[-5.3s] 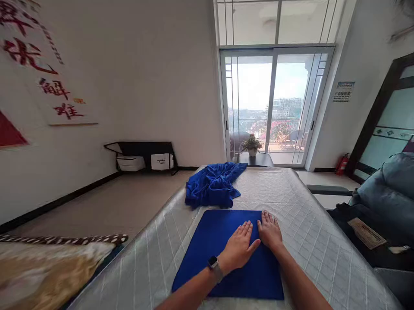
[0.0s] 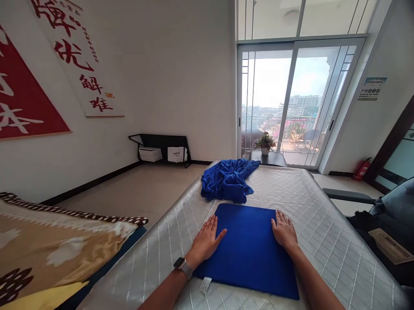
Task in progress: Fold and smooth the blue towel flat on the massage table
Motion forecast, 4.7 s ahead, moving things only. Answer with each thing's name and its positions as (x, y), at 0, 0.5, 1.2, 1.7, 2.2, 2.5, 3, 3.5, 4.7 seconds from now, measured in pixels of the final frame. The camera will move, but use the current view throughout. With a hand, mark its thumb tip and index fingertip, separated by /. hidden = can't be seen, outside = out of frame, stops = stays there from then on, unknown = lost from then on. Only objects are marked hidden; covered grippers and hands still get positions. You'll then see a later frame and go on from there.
left hand: (224, 232)/(217, 218) (224, 233)/(218, 218) (234, 236)/(230, 220) (271, 246)/(267, 228) (222, 239)/(218, 222) (223, 239)/(218, 222) (229, 241)/(225, 221) (265, 272)/(263, 245) (266, 293)/(264, 259)
right hand: (273, 220)/(277, 211) (274, 222)/(277, 211) (273, 243)/(279, 230) (274, 244)/(280, 230) (274, 243)/(280, 230) (276, 244)/(280, 230) (277, 267)/(282, 249) (277, 269)/(282, 251) (278, 285)/(281, 264)

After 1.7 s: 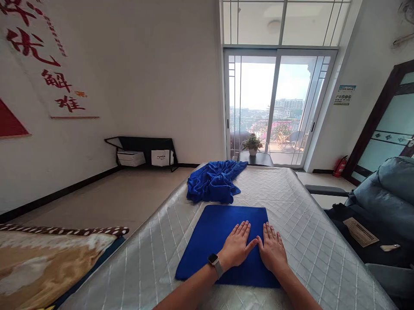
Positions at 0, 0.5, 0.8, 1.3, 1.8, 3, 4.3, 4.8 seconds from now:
left hand: (255, 241)/(252, 225) (208, 240)/(204, 224) (209, 240)/(204, 224) (215, 240)/(211, 221) (249, 266)/(248, 241) (250, 285)/(248, 254) (195, 294)/(190, 267) (238, 284)/(239, 253)
right hand: (259, 239)/(264, 226) (259, 238)/(265, 226) (260, 239)/(265, 226) (260, 261)/(267, 243) (261, 262)/(266, 245) (262, 277)/(265, 257) (261, 252)/(263, 236) (260, 247)/(264, 232)

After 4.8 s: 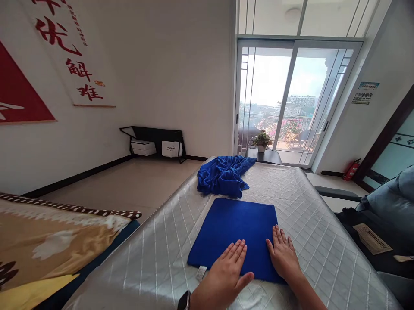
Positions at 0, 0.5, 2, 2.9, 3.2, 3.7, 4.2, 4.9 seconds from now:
left hand: (247, 276)/(248, 247) (240, 242)/(238, 223) (269, 235)/(266, 219) (226, 211)/(220, 201) (226, 211)/(219, 202) (228, 208)/(218, 199) (273, 216)/(270, 208) (230, 207)/(225, 199)
right hand: (269, 243)/(273, 229) (268, 241)/(273, 229) (268, 224)/(270, 213) (267, 221)/(271, 211) (266, 214)/(271, 205) (266, 214)/(271, 206) (270, 219)/(270, 208) (266, 215)/(270, 207)

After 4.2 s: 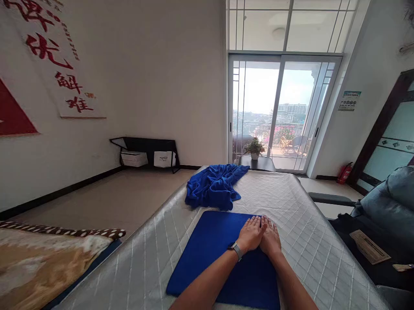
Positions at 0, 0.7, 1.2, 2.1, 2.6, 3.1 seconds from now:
left hand: (265, 228)/(262, 219) (220, 220)/(214, 212) (214, 218)/(208, 211) stops

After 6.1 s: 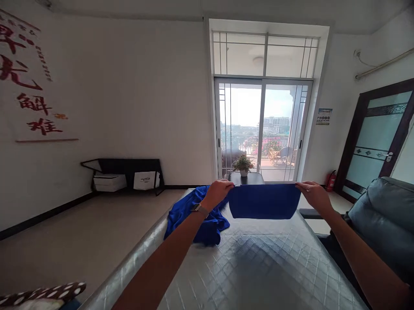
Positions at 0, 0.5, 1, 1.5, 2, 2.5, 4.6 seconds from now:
folded blue towel with white tag: (264, 201) (260, 211) stops
left hand: (233, 188)/(235, 189) (241, 226)/(243, 229) (234, 226)/(235, 229) (204, 226)/(204, 222) (187, 216)/(192, 215) (207, 220)/(206, 215) unknown
right hand: (297, 187)/(295, 185) (289, 224)/(284, 223) (289, 228)/(286, 227) (287, 227)/(286, 229) (205, 222)/(209, 217) (216, 205)/(220, 208) (203, 239)/(201, 227)

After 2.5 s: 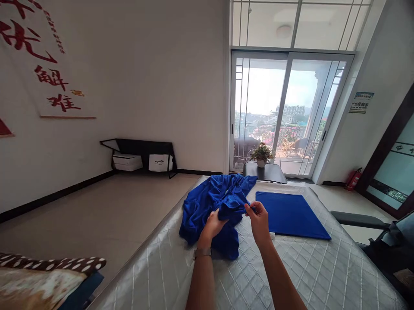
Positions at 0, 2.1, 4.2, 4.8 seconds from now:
loose blue towel: (229, 220) hidden outside outside
right hand: (246, 205)/(249, 207) (226, 241)/(224, 226) unknown

